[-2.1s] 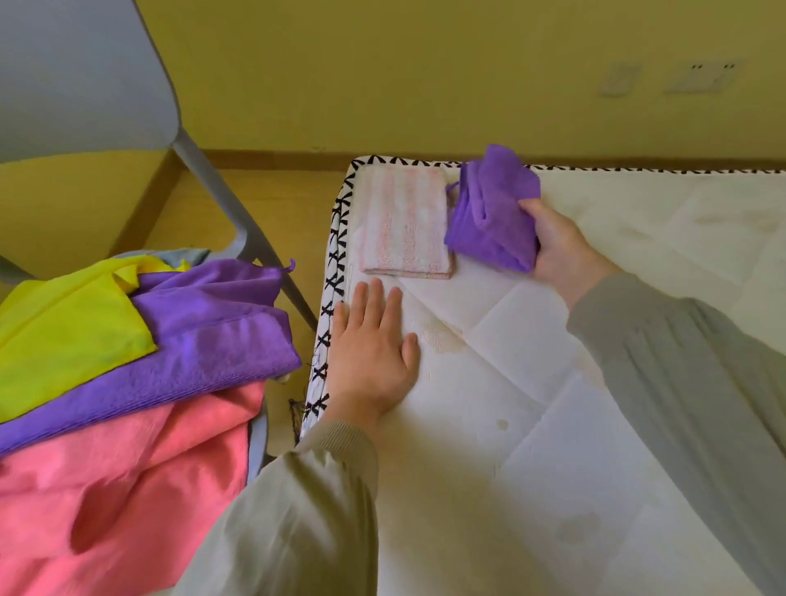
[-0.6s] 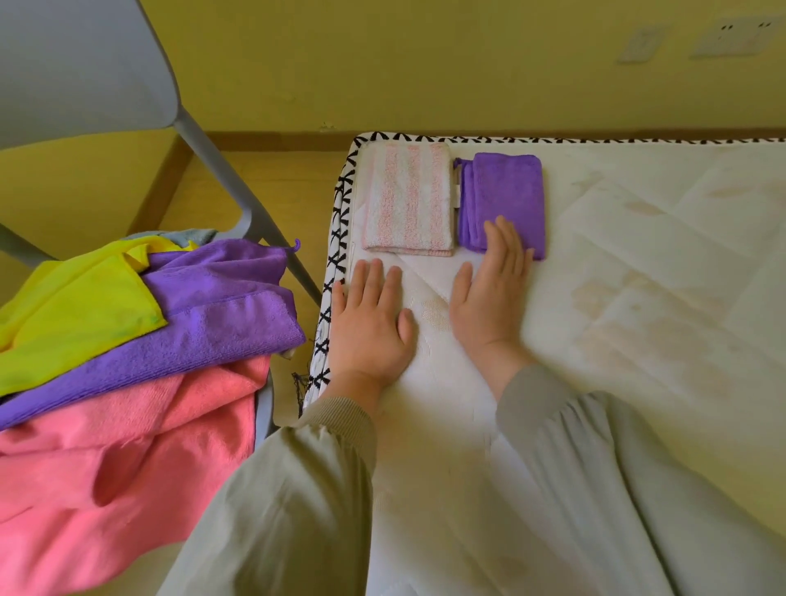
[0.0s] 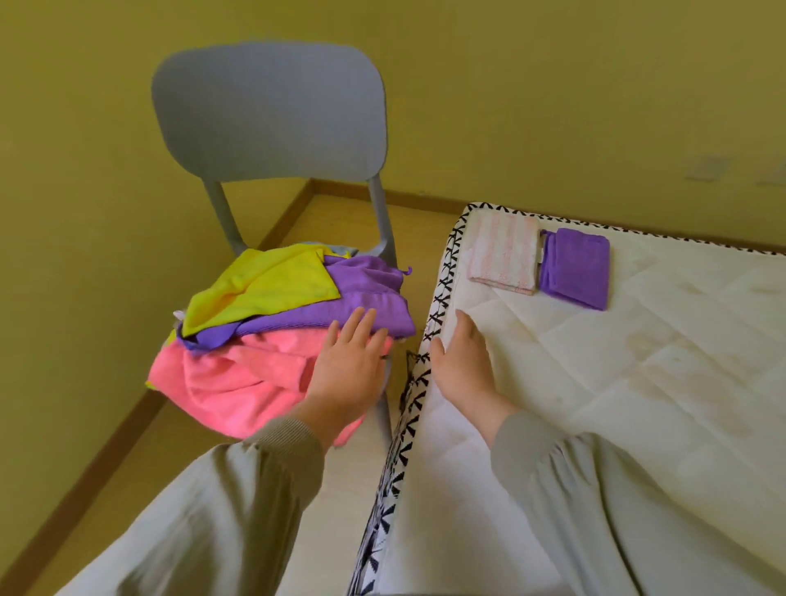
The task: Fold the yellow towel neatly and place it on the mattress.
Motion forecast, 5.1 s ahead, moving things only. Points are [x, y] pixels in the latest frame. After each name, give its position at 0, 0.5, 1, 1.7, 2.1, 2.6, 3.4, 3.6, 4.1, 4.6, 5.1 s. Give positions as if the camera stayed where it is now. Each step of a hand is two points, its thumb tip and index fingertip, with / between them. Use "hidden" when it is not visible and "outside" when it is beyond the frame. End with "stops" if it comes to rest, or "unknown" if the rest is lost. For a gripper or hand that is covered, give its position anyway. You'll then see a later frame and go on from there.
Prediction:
yellow towel: [264, 285] [270, 284] [272, 251] [287, 249] [333, 336] [381, 327] [291, 281] [383, 300] [315, 279] [247, 272] [256, 283]
left hand: [378, 361]/[373, 347] [237, 321]/[236, 316] [190, 202]/[196, 215] outside unknown
right hand: [437, 335]/[460, 308] [322, 330]/[335, 301] [300, 334]/[322, 299] [206, 63]/[176, 116] unknown

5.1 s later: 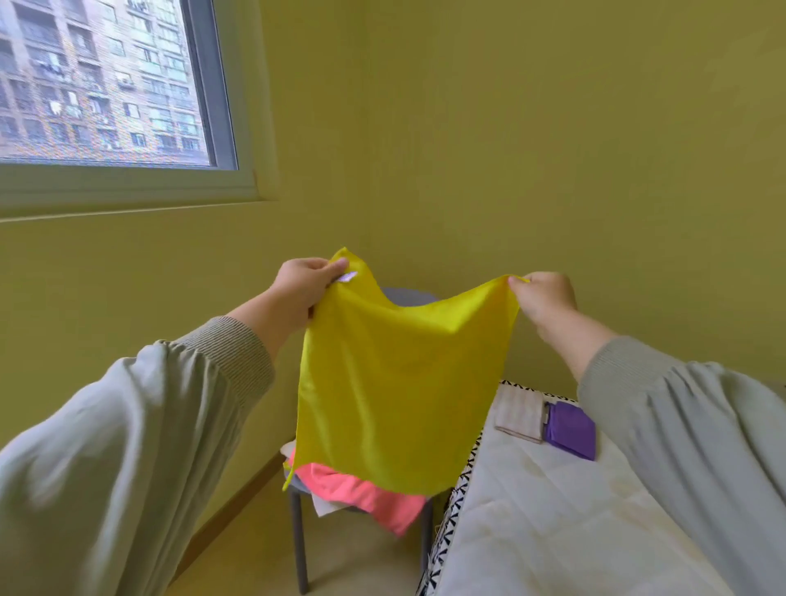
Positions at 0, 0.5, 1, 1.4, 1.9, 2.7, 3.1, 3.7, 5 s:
yellow towel: [399, 387] [479, 426] [510, 451] [528, 422] [544, 422] [522, 485] [522, 504] [530, 521] [528, 529]
left hand: [345, 260]/[347, 272] [405, 345]/[402, 351] [436, 374]/[438, 374] [443, 347]/[444, 349] [429, 323]/[440, 338] [440, 387]/[452, 391] [441, 419]/[448, 429] [464, 534]/[456, 526] [454, 530]/[445, 537]
right hand: [512, 281]/[521, 293] [579, 331]/[590, 347] [588, 378]/[579, 386] [625, 348]/[628, 355] [693, 303]/[682, 326] [583, 389]/[582, 401] [607, 433]/[602, 446] [628, 537]/[632, 530] [620, 568]/[625, 574]

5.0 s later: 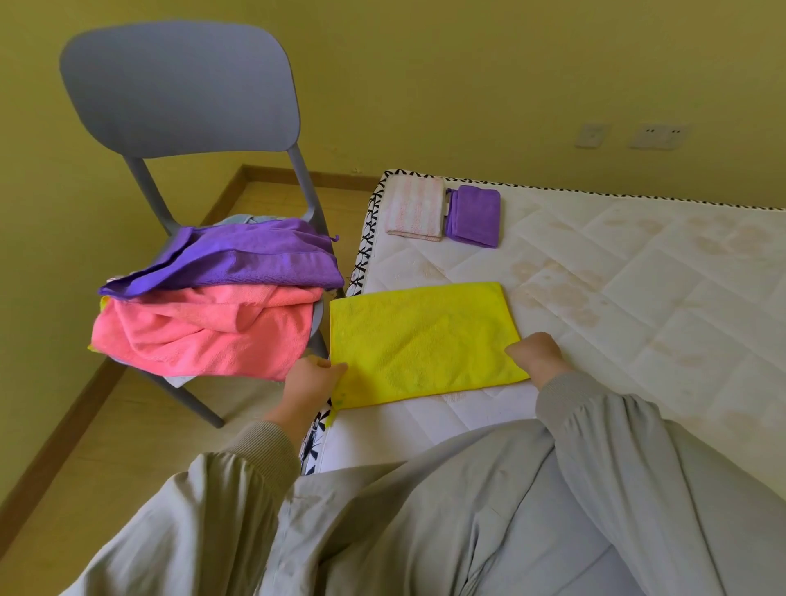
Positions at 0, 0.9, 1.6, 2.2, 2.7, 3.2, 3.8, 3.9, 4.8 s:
yellow towel: [425, 343] [422, 352] [417, 348] [425, 348] [421, 345] [417, 345] [408, 349] [402, 344] [397, 273]
left hand: [342, 365]/[330, 378] [341, 323]/[331, 323] [362, 312]/[357, 294] [396, 338]/[387, 309] [396, 339]/[383, 309] [390, 332]/[380, 299] [400, 277]/[399, 280] [378, 267]/[377, 271] [309, 186]/[309, 190]
right hand: [516, 353]/[521, 359] [500, 315]/[514, 312] [468, 284]/[476, 265] [477, 312]/[495, 292] [489, 296]/[490, 296] [449, 277]/[443, 281] [425, 303]/[434, 300] [445, 317]/[444, 308] [460, 193]/[464, 210]

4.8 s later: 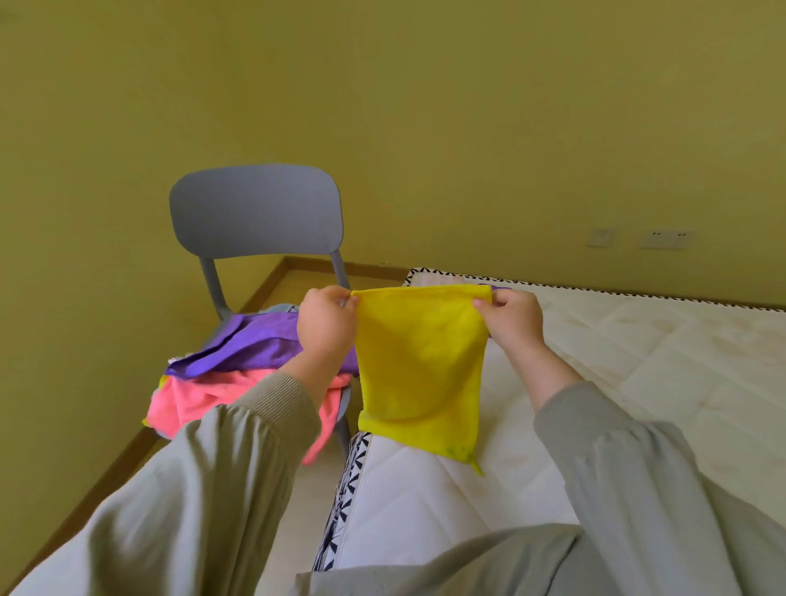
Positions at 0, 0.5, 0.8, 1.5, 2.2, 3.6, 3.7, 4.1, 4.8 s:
yellow towel: [420, 366] [438, 295] [434, 409] [430, 411] [433, 410] [440, 421] stops
left hand: [350, 291]/[349, 294] [367, 283]/[373, 284] [382, 422]/[371, 447] [459, 493]/[453, 467] [467, 485]/[466, 487] [446, 403]/[436, 372] [446, 404]/[436, 372] [445, 405]/[435, 375] [444, 404]/[428, 373]
right hand: [476, 299]/[479, 314] [509, 275]/[499, 279] [508, 422]/[497, 442] [481, 464]/[495, 468] [501, 469]/[501, 471] [481, 372]/[486, 376] [481, 363]/[484, 367] [479, 351]/[484, 354] [457, 373]/[453, 354]

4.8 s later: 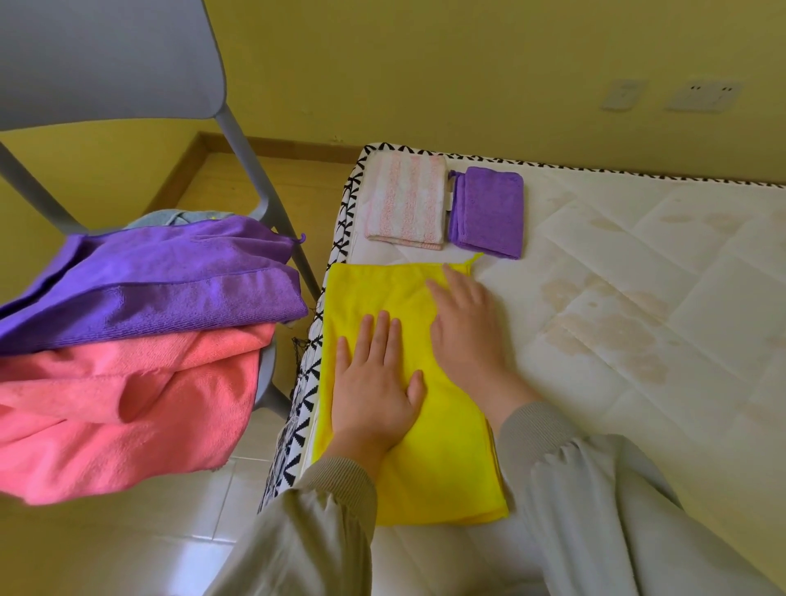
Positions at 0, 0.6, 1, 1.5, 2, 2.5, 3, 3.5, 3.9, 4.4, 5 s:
yellow towel: [418, 391] [404, 393] [404, 395] [401, 393] [402, 393] [411, 304] [416, 344] [415, 350] [414, 352] [418, 356] [412, 358]
left hand: [419, 367]/[393, 318] [344, 314]/[331, 280] [331, 290]/[326, 297] [346, 286]/[343, 293] [342, 284]/[334, 293] [307, 183]/[341, 197] [346, 330]/[345, 313] [349, 382]/[331, 358] [347, 394]/[333, 357] [369, 361]/[359, 311] [389, 354]/[371, 310]
right hand: [437, 317]/[431, 285] [480, 280]/[491, 307] [462, 293]/[480, 296] [456, 290]/[453, 290] [453, 289]/[452, 288] [492, 198]/[460, 205] [489, 327]/[485, 310] [481, 362]/[488, 349] [492, 371]/[506, 368] [472, 325]/[485, 282] [443, 328]/[455, 295]

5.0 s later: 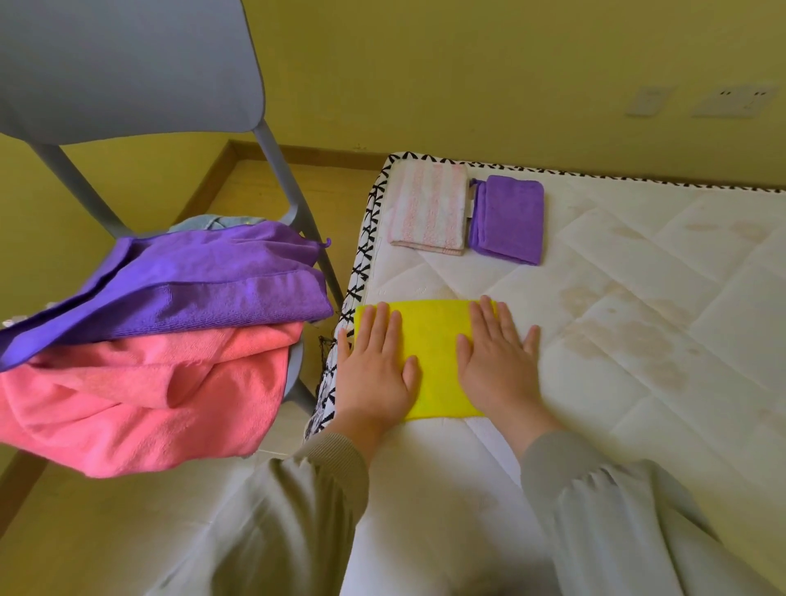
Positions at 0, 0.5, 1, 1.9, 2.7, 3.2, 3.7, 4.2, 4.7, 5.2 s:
yellow towel: [432, 359] [435, 355] [421, 347] [424, 394] [415, 394] [415, 395] [417, 393] [413, 367] [419, 389] [420, 388]
left hand: [411, 354]/[393, 312] [398, 366]/[372, 322] [397, 374]/[373, 332] [374, 363]/[350, 328] [345, 382]/[344, 384] [339, 359]/[343, 371] [358, 360]/[358, 361] [365, 348]/[362, 333] [350, 345]/[369, 356] [373, 365]/[352, 356]
right hand: [463, 331]/[475, 299] [481, 328]/[498, 328] [481, 339]/[485, 308] [507, 293]/[511, 263] [499, 360]/[491, 363] [475, 357]/[468, 362] [469, 354]/[458, 359] [452, 343]/[451, 337] [488, 300]/[462, 346] [452, 366]/[466, 374]

